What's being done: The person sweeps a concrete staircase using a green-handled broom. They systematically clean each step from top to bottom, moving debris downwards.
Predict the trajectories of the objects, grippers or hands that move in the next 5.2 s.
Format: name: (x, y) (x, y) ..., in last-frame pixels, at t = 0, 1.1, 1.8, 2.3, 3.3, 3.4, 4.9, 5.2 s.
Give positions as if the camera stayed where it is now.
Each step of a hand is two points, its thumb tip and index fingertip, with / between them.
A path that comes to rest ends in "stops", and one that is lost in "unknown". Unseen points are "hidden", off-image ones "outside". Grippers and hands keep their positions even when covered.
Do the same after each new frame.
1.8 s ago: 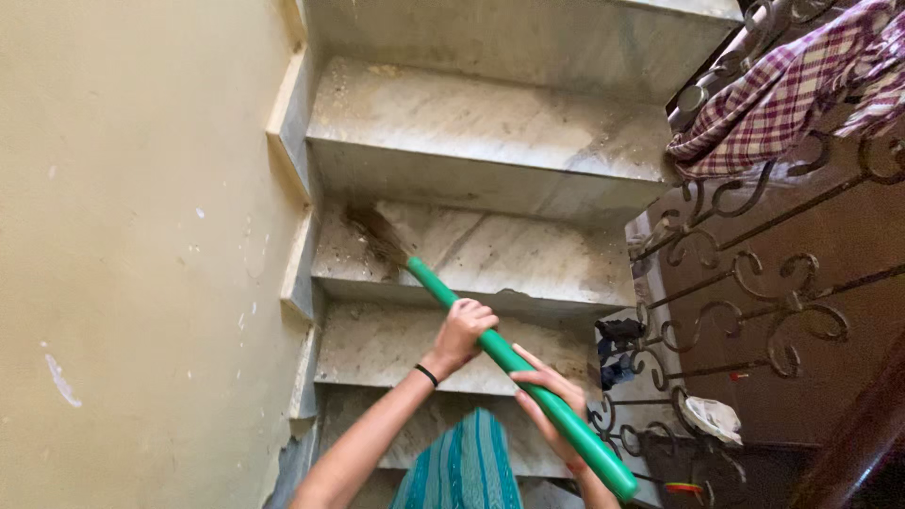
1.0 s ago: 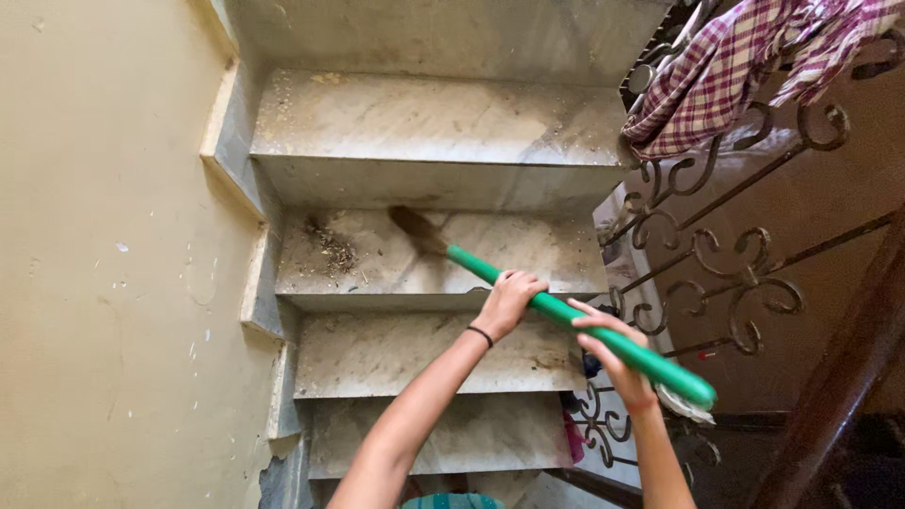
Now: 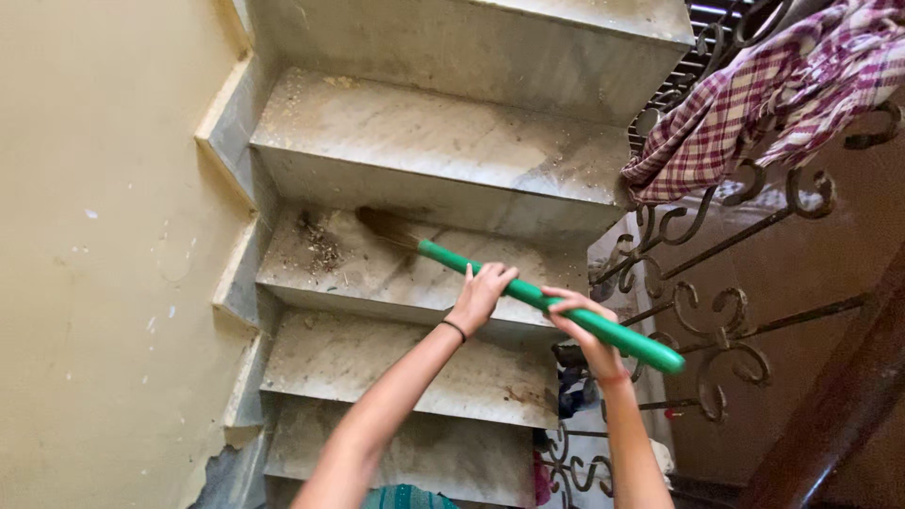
green-handled broom: (515, 287) (390, 266) (369, 284) (396, 293) (419, 272) (391, 271) (422, 346) (441, 297)
left hand: (494, 289)/(511, 276) (381, 274)/(396, 248) (361, 292)/(373, 266) (388, 312)/(396, 284) (360, 340)/(356, 304) (362, 343)/(358, 308) (364, 365)/(357, 331) (367, 370)/(360, 334)
right hand: (554, 317)/(551, 311) (402, 294)/(404, 290) (386, 314)/(379, 296) (440, 345)/(425, 300) (475, 308)/(435, 281) (441, 297)/(405, 274) (500, 389)/(456, 353) (490, 350)/(465, 311)

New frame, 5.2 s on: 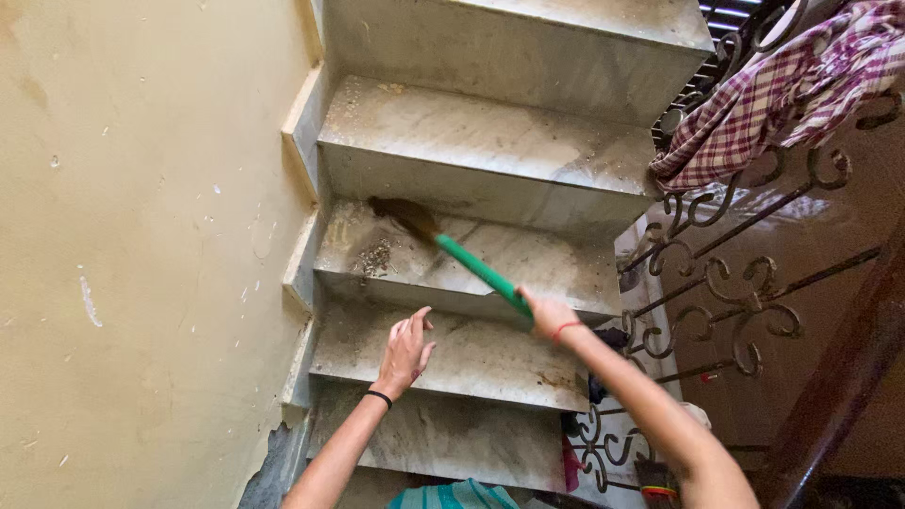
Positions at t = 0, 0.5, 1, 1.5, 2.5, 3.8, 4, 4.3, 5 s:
green-handled broom: (492, 279) (479, 339) (455, 312) (487, 277) (488, 332) (472, 286) (446, 290) (483, 299) (487, 264)
left hand: (432, 346)/(426, 311) (425, 353)/(422, 318) (422, 357)/(418, 320) (442, 349)/(439, 314) (410, 390)/(418, 357) (418, 387)/(421, 353) (423, 396)/(427, 360) (415, 396)/(421, 359) (413, 390)/(416, 353)
right hand: (542, 326)/(516, 291) (565, 389)/(525, 352) (504, 362)/(478, 319) (530, 324)/(511, 286) (584, 400)/(536, 349) (507, 326)/(485, 286) (487, 333)/(461, 296) (558, 336)/(514, 305) (534, 290)/(499, 264)

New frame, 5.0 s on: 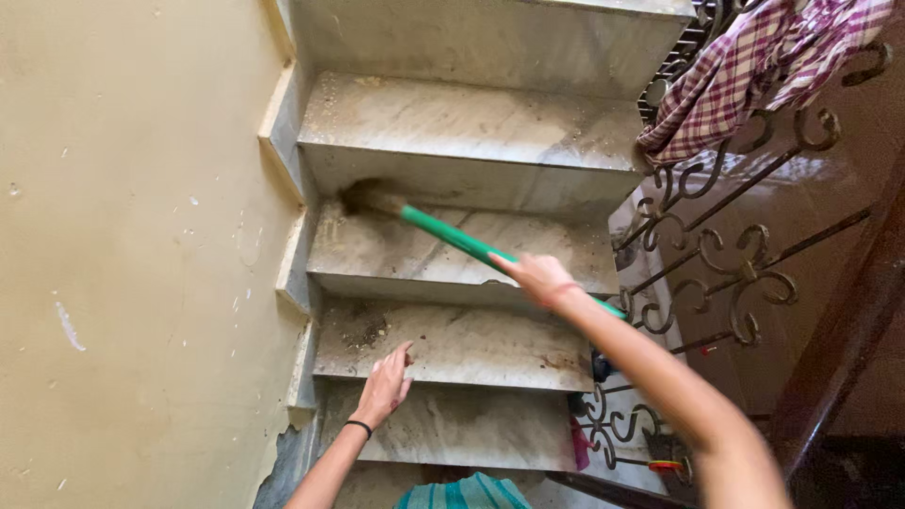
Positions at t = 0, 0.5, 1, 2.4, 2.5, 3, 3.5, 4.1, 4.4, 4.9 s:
green-handled broom: (478, 250) (482, 270) (474, 311) (519, 312) (524, 286) (506, 321) (465, 334) (436, 316) (479, 317) (477, 370)
left hand: (410, 380)/(411, 344) (414, 376)/(414, 339) (417, 377)/(417, 341) (452, 371)/(455, 335) (447, 372)/(451, 336) (429, 373)/(430, 337) (420, 379)/(418, 344) (406, 391)/(401, 356) (416, 382)/(412, 348) (430, 379)/(432, 344)
right hand: (526, 274)/(490, 250) (541, 290)/(495, 269) (533, 342)/(492, 319) (585, 357)/(552, 319) (583, 344)/(557, 304) (585, 375)/(549, 336) (527, 382)/(496, 341) (488, 361)/(458, 323) (565, 379)/(528, 337) (566, 436)/(526, 390)

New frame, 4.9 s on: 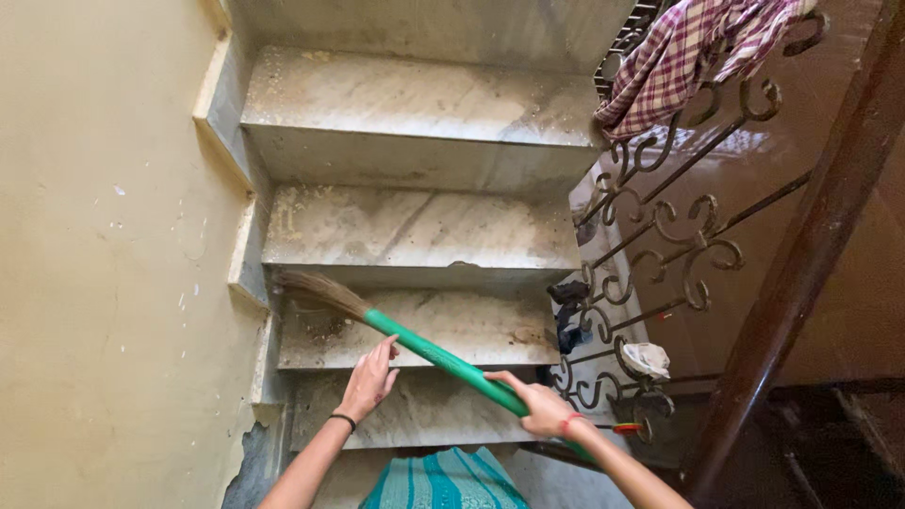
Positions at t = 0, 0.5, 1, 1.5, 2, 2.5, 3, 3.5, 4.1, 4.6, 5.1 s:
green-handled broom: (443, 359) (478, 356) (563, 328) (403, 380) (581, 354) (387, 312) (414, 329) (456, 329) (335, 324) (481, 328) (344, 333)
left hand: (396, 372)/(396, 337) (409, 365)/(412, 331) (413, 361)/(414, 326) (398, 345)/(414, 316) (389, 371)/(399, 342) (405, 313)/(388, 305) (425, 360)/(409, 309) (452, 368)/(445, 337) (347, 438)/(323, 392) (460, 380)/(464, 354) (341, 422)/(338, 389)
right hand: (533, 416)/(492, 375) (529, 437)/(508, 386) (576, 407)/(577, 355) (470, 451)/(442, 400) (595, 434)/(603, 382) (406, 400)/(423, 352) (445, 348)/(443, 347) (456, 289)/(477, 276) (319, 327)/(345, 289) (472, 332)/(503, 308) (332, 359)/(350, 312)

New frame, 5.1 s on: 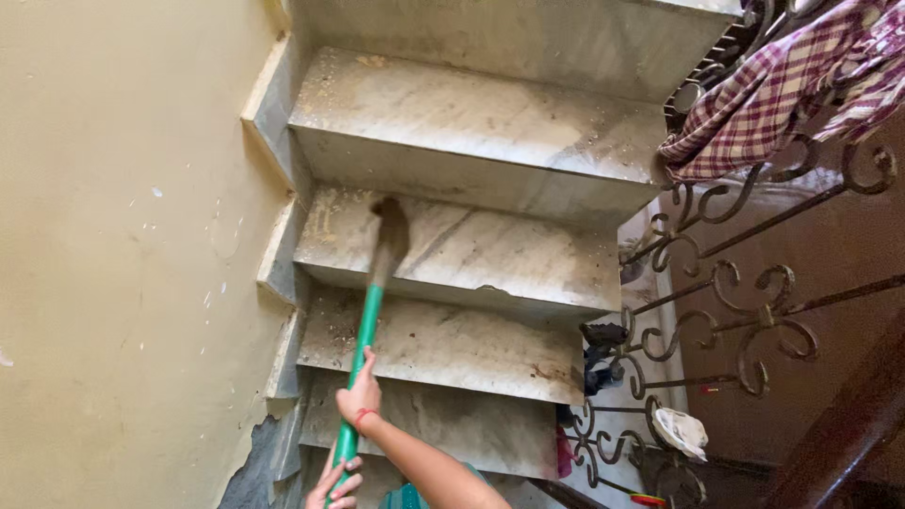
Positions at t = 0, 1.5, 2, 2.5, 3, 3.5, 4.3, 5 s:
green-handled broom: (361, 362) (351, 330) (438, 324) (438, 286) (464, 282) (437, 334) (426, 369) (472, 332)
left hand: (345, 458)/(347, 421) (360, 388)/(368, 383) outside outside (460, 415)/(445, 389) (402, 337)/(427, 340) (433, 351)/(411, 326) (449, 366)/(455, 316)
right hand: (346, 386)/(369, 340) (347, 327)/(356, 287) (469, 345)/(432, 315) (443, 293)/(423, 259) (478, 297)/(450, 265) (440, 355)/(409, 326) (429, 398)/(439, 371) (471, 347)/(484, 358)

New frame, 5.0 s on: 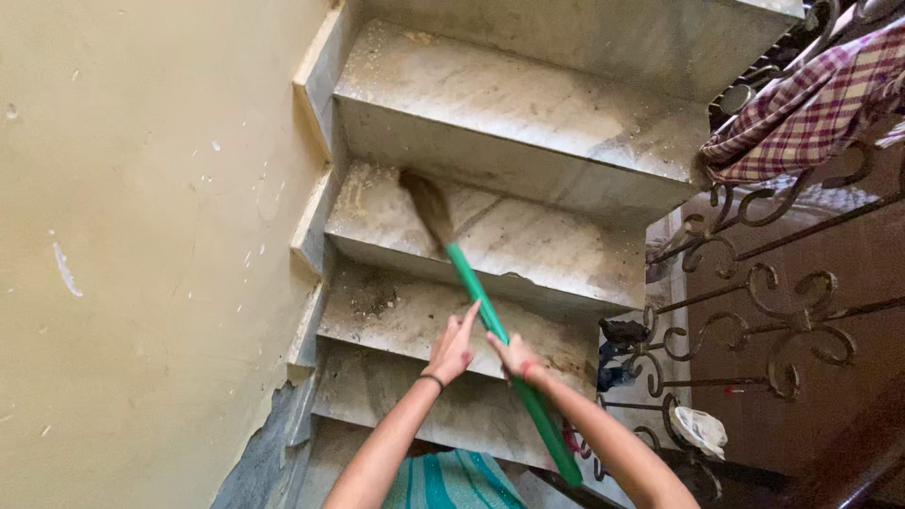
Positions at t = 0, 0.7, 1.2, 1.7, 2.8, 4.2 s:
green-handled broom: (489, 320) (454, 295) (474, 384) (475, 385) (438, 308) (483, 304)
left hand: (463, 350)/(474, 302) (427, 380)/(427, 333) (401, 405)/(402, 357) (396, 408)/(392, 361) (393, 412)/(381, 366) (376, 419)/(359, 372)
right hand: (487, 334)/(498, 346) (446, 309)/(463, 318) (484, 405)/(499, 402) (471, 395)/(486, 403) (451, 341)/(456, 327) (521, 351)/(516, 317)

